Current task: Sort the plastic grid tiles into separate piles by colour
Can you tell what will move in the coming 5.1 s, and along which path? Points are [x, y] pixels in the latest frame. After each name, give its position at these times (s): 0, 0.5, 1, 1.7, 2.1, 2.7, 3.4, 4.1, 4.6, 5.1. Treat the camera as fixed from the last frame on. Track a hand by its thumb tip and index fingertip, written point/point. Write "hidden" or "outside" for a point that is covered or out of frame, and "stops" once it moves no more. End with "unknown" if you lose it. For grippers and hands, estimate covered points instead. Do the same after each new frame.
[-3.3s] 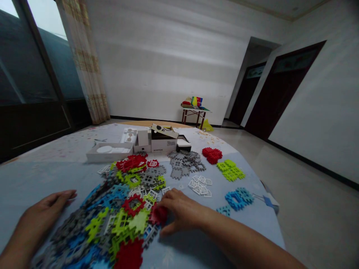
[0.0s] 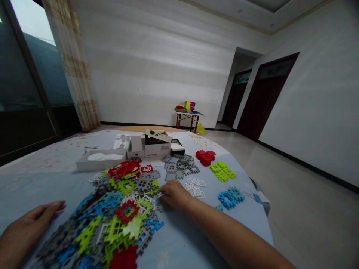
white lattice tile: [158, 196] [187, 186] [188, 185] hidden hidden hidden hidden hidden hidden hidden
solid grey square tile: hidden [165, 203] [165, 203] [169, 200] [165, 200] [163, 160] hidden hidden hidden hidden
grey grid tile: [151, 176] [151, 176] [151, 176] [151, 176] [151, 176] [151, 176] [151, 178] [156, 162] hidden hidden
right hand: [164, 197]/[158, 194] [189, 183]/[185, 178] [187, 194]/[182, 191] [179, 212]/[172, 210] [180, 209]/[173, 208] stops

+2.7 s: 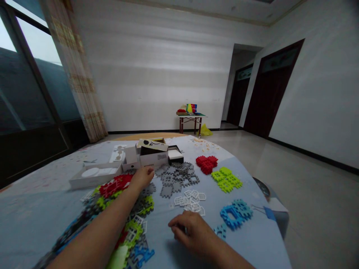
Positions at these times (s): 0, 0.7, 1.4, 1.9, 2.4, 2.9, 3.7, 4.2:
grey grid tile: [149, 189] [147, 193] [150, 174] hidden hidden hidden hidden hidden
grey perforated tile: [136, 201] [136, 201] [136, 201] [138, 202] [141, 202] [147, 191] [172, 165] [172, 165]
left hand: [157, 172]/[154, 171] [147, 188]/[148, 185] [147, 168]/[145, 173] [153, 187]/[153, 186] [143, 202]/[143, 205] [150, 182]/[144, 190] [144, 171]/[140, 168] [148, 176]/[143, 174]

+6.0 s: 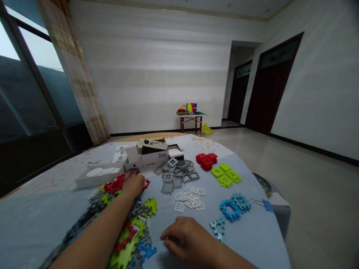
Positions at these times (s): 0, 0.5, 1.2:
left hand: [148, 184]/[141, 185] [146, 179]/[147, 181] [157, 207]/[155, 190]

